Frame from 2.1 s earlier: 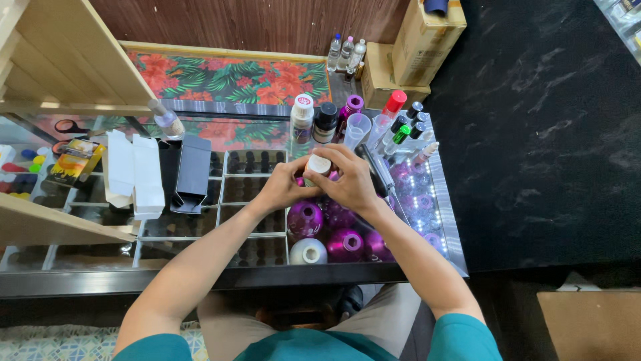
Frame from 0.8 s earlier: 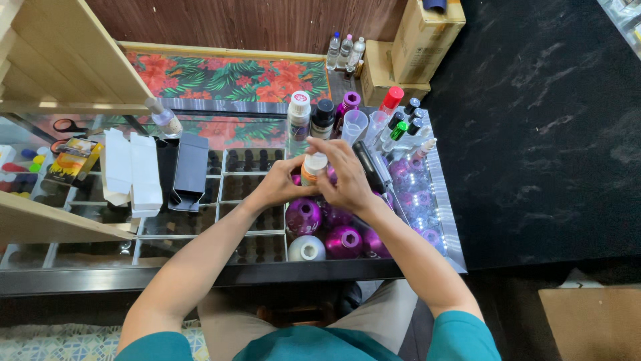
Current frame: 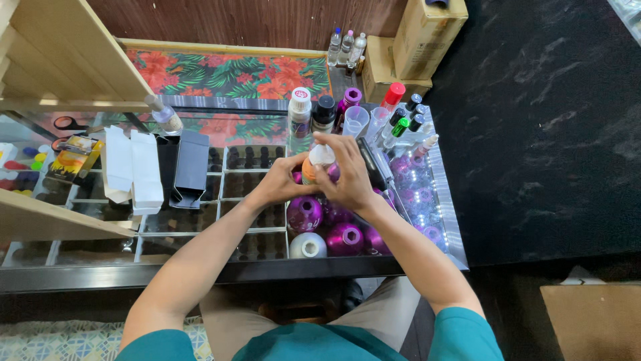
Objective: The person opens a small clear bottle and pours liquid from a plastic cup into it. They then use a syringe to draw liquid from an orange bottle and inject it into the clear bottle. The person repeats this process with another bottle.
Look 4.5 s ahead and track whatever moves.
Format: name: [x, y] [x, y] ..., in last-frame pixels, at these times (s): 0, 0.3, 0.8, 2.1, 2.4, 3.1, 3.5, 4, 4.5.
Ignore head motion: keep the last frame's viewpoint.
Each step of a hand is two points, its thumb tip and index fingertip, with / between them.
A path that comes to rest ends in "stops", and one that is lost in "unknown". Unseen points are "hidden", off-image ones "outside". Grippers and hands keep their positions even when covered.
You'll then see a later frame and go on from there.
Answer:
orange bottle: [309, 172] [288, 151] [297, 158] [305, 177] [305, 177] [306, 176] [305, 174] [298, 166] [299, 166]
small translucent bottle plug: hidden [293, 137] [307, 146] hidden hidden hidden [326, 167] [335, 139] hidden
left hand: [327, 187]/[325, 157] [306, 163]/[298, 138] [314, 172]/[309, 147] [317, 195]/[317, 172] [317, 195]/[318, 174] [317, 193]/[323, 171] [318, 191]/[320, 168] [313, 171]/[309, 147] [315, 173]/[309, 146]
right hand: [319, 164]/[318, 133] [321, 160]/[326, 151] [331, 143]/[331, 140] [301, 173]/[323, 169] [301, 175]/[322, 172] [298, 181]/[322, 166] [304, 178]/[323, 159] [331, 141]/[335, 143] [331, 171]/[331, 161]

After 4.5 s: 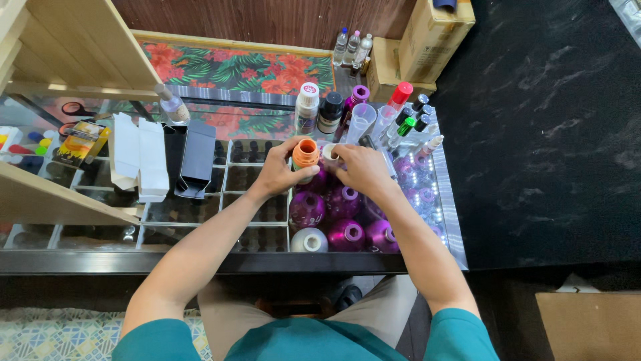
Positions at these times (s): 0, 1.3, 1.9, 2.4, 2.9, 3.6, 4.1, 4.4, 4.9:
orange bottle: [304, 160] [305, 161] [306, 161] [306, 163] [308, 165] [319, 171] [321, 176] stops
white screw cap: [330, 151] [319, 143] stops
plastic syringe with long needle: hidden hidden hidden [387, 134] [396, 133] [379, 139] [371, 145] [374, 146] [378, 146]
left hand: [320, 169]/[315, 142] [319, 172]/[316, 144] [319, 174]/[315, 145] [320, 177]/[320, 148] [321, 182]/[324, 153] [328, 184]/[333, 162] [327, 186]/[335, 166] [328, 189]/[336, 169] [328, 193]/[336, 173]
right hand: [336, 167]/[335, 158] [373, 152]/[382, 153] [386, 155]/[391, 149] [406, 112]/[394, 97] [426, 128]/[411, 114] [403, 128]/[390, 118] [392, 131]/[377, 125] [397, 129]/[377, 129] [407, 127]/[377, 141]

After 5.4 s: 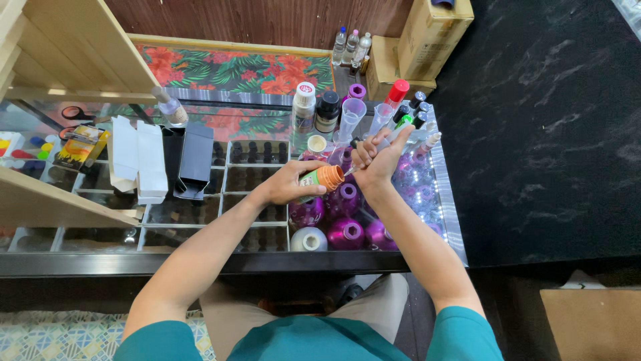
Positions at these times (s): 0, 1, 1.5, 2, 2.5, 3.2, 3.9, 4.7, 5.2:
orange bottle: [322, 179] [309, 162] [283, 135] [284, 130] [285, 130] [283, 122] stops
plastic syringe with long needle: [380, 144] [412, 121] [336, 154] [340, 164] [347, 177] [342, 175] [337, 173] [366, 125] [383, 117]
small clear measuring cup: [382, 115] [382, 115] [382, 115] [382, 115] [380, 116] [318, 153] [298, 148] [300, 153] [303, 153]
left hand: [326, 192]/[334, 171] [320, 177]/[317, 146] [298, 140]/[278, 116] [300, 137]/[278, 112] [293, 147]/[270, 110] [327, 170]/[318, 140] [311, 155]/[305, 142] [312, 160]/[309, 152] [313, 162]/[311, 151]
right hand: [413, 127]/[376, 144] [430, 119]/[430, 103] [334, 161]/[328, 153] [339, 174]/[349, 164] [376, 129]/[384, 118] [325, 158]/[326, 155] [337, 183]/[341, 166] [384, 124]/[413, 108] [405, 108]/[431, 100]

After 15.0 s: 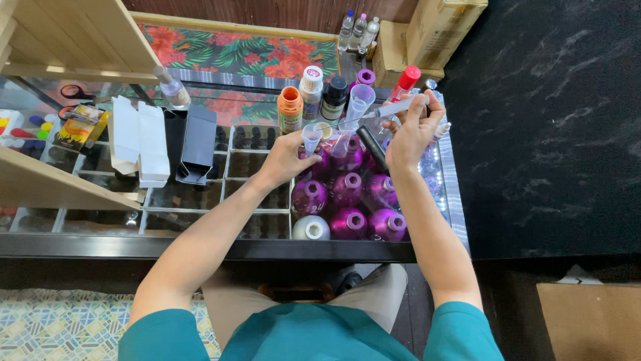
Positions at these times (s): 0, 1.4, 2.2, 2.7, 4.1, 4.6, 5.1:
plastic syringe with long needle: [398, 106] [342, 157] [349, 167] stops
small clear measuring cup: [311, 138] [310, 139] [307, 128] [305, 120] [307, 119] [321, 125] [348, 108]
large clear measuring cup: [359, 103] [359, 103] [360, 109] [363, 115] [305, 151] [307, 149] [310, 139]
left hand: [323, 157]/[322, 139] [322, 157]/[320, 139] [305, 153]/[298, 149] [306, 145]/[299, 143] [301, 165]/[298, 149] [304, 167]/[298, 151] [316, 157]/[301, 147]
right hand: [425, 98]/[428, 93] [335, 156]/[337, 143] [348, 116]/[364, 115] [363, 124]/[367, 121] [342, 131]/[349, 129] [331, 146]/[328, 113] [345, 121]/[348, 98]

